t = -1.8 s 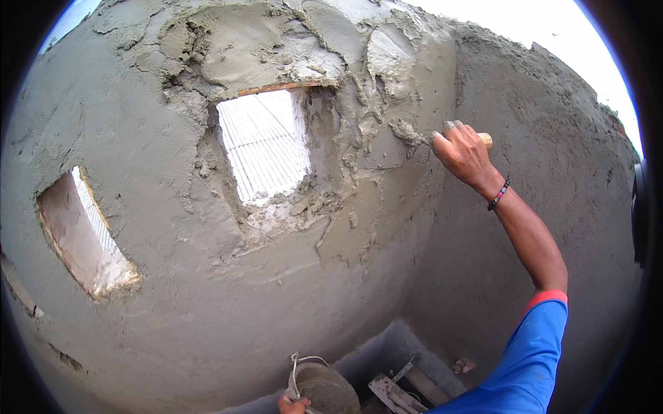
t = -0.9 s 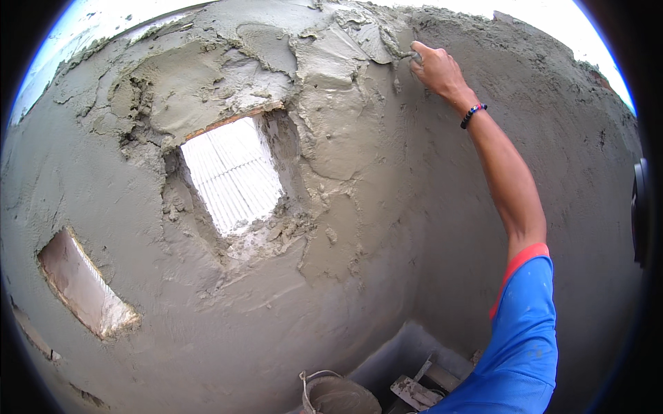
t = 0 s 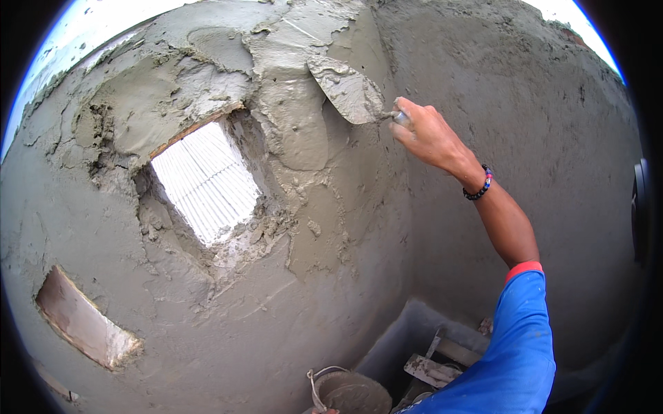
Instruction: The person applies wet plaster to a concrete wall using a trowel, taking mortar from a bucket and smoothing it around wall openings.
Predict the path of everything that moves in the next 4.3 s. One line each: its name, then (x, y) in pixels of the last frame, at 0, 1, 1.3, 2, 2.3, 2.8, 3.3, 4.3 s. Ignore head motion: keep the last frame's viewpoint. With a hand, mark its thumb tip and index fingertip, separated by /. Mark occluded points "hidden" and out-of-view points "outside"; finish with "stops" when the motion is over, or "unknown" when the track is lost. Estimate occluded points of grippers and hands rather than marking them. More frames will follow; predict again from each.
pointed trowel with wooden handle: (357, 99) (367, 41) (391, 107) (334, 166) (373, 224) (326, 130) (399, 186) (419, 348)
mortar bucket with handle: (351, 395) (355, 394) (358, 394) (353, 401) (353, 402) (352, 403) (352, 403) (375, 373)
left hand: (331, 411)/(328, 405) (335, 408)/(330, 404) (338, 406)/(335, 402) (335, 412)/(330, 407) outside/(329, 408) outside/(329, 410) (334, 411)/(328, 409) (357, 382)/(352, 375)
right hand: (400, 125)/(404, 115) (391, 64)/(397, 63) (399, 142)/(401, 145) (357, 209)/(365, 210) (383, 240)/(391, 240) (360, 161)/(366, 151) (399, 211)/(402, 214) (448, 345)/(447, 341)

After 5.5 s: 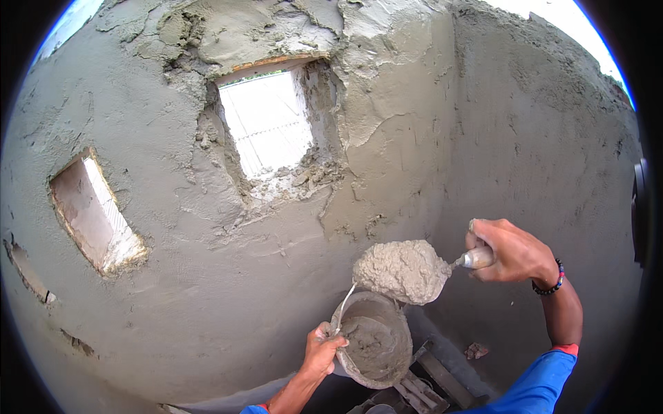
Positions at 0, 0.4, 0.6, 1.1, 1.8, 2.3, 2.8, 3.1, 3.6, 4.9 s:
pointed trowel with wooden handle: (414, 273) (423, 13) (353, 9) (404, 51) (439, 34) (397, 106) (452, 200) (404, 318) (392, 343) outside
left hand: (345, 340)/(337, 335) (346, 340)/(338, 334) (346, 339)/(338, 336) (350, 337)/(341, 334) (349, 340)/(342, 336) (345, 348)/(338, 343) (345, 348)/(340, 342) (347, 345)/(342, 338) (358, 338)/(354, 328) (345, 342)/(339, 336)
right hand: (478, 272)/(481, 250) (505, 47)/(483, 24) (407, 17)/(398, 23) (450, 81)/(450, 63) (466, 65)/(469, 57) (429, 142)/(437, 130) (459, 235)/(465, 226) (444, 322)/(438, 310) (419, 345)/(415, 338) outside/(434, 1)

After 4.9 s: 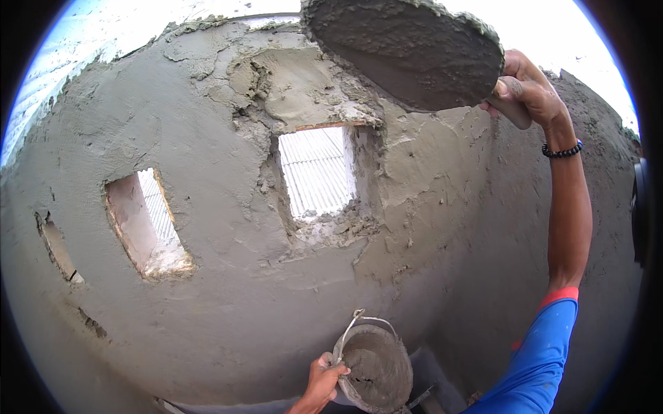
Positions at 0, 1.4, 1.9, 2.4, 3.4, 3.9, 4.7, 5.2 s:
pointed trowel with wooden handle: (430, 62) (447, 69) (419, 109) (480, 205) (393, 392) (373, 397) (446, 268) (433, 62)
mortar bucket with handle: (373, 368) (372, 364) (373, 367) (376, 368) (381, 362) (375, 365) (387, 364) (392, 361)
left hand: (347, 369)/(342, 363) (348, 368)/(340, 364) (348, 369)/(346, 358) (351, 371)/(347, 365) (365, 362)/(363, 352) (359, 364)/(356, 356) (356, 359)/(348, 351) (359, 356)/(351, 351)
right hand: (497, 94)/(474, 88) (478, 101)/(478, 82) (464, 144)/(470, 130) (488, 248)/(489, 243) (430, 397)/(426, 391) (402, 407)/(399, 399) (474, 309)/(481, 289) (479, 110)/(472, 105)

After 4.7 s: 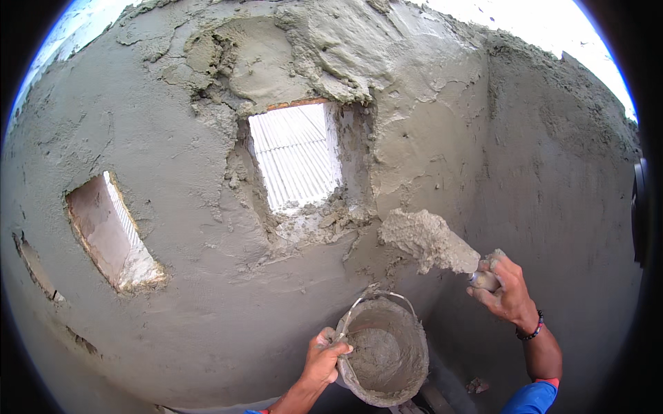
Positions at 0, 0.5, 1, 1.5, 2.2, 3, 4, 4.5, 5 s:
pointed trowel with wooden handle: (440, 246) (413, 12) (427, 27) (464, 49) (443, 89) (450, 36) (478, 30) (487, 97) (406, 57)
mortar bucket with handle: (381, 351) (386, 348) (383, 346) (381, 346) (378, 344) (370, 351) (370, 356) (363, 358) (364, 362)
left hand: (348, 348)/(339, 340) (351, 344)/(342, 340) (348, 342)/(339, 337) (346, 342)/(337, 334) (345, 342)/(337, 333) (339, 349)/(330, 343) (343, 352)/(335, 349) (337, 356)/(329, 351) (341, 358)/(332, 355)
right hand: (473, 291)/(480, 269) (473, 64)/(462, 60) (469, 52)/(469, 72) (499, 78)/(494, 92) (486, 135)/(486, 141) (488, 65)/(492, 78) (517, 35)/(525, 60) (505, 136)/(495, 139) (459, 114)/(464, 115)

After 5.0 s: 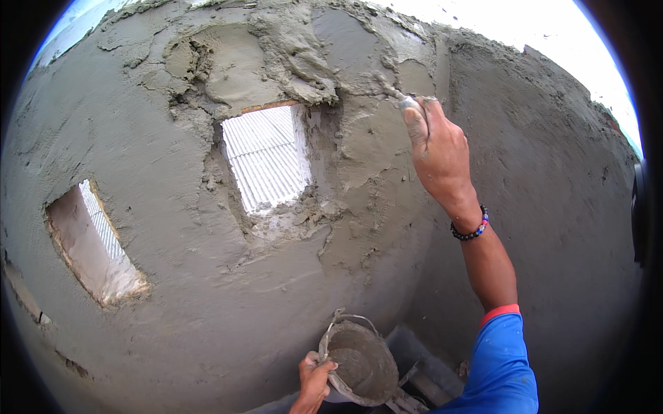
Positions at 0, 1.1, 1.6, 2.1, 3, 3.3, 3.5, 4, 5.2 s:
pointed trowel with wooden handle: (363, 64) (364, 121) (431, 160) (377, 176) (371, 243) (371, 298) (364, 270) (388, 319) (379, 382)
mortar bucket with handle: (358, 363) (357, 362) (354, 363) (354, 366) (347, 373) (345, 375) (343, 376) (349, 371) (357, 361)
left hand: (334, 363)/(325, 361) (330, 366)/(321, 365) (328, 367)/(319, 364) (329, 371)/(319, 368) (320, 380)/(310, 377) (318, 383)/(309, 378) (316, 384)/(305, 379) (324, 379)/(314, 376) (337, 366)/(329, 359)
right hand: (412, 106)/(418, 109) (406, 153)/(406, 157) (443, 192)/(433, 200) (404, 213)/(398, 223) (386, 277)/(379, 279) (379, 322)/(377, 323) (376, 304)/(373, 302) (406, 348)/(409, 339) (414, 379)/(407, 375)

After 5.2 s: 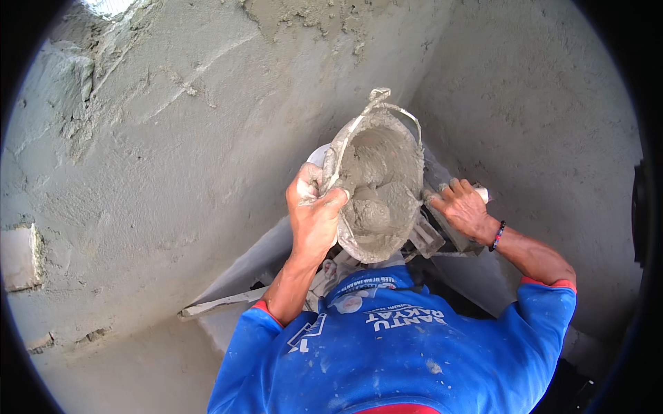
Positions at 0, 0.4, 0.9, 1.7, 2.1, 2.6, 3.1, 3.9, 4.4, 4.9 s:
pointed trowel with wooden handle: (399, 202) (380, 208) (421, 156) hidden hidden hidden hidden (414, 135) (379, 204) (407, 212)
mortar bucket with handle: (373, 184) (372, 181) (386, 196) (395, 185) (394, 184) (390, 187) (385, 186) (378, 188) stops
left hand: (343, 193)/(330, 183) (340, 197)/(329, 188) (337, 197)/(320, 194) (340, 195)/(324, 194) (341, 194)/(320, 193) (337, 191)/(320, 192) (335, 192)/(319, 191) (338, 199)/(321, 193) (337, 199)/(322, 188) (344, 201)/(329, 192)
right hand: (443, 206)/(435, 198) (415, 226)/(410, 213) (464, 182)/(466, 167) unknown

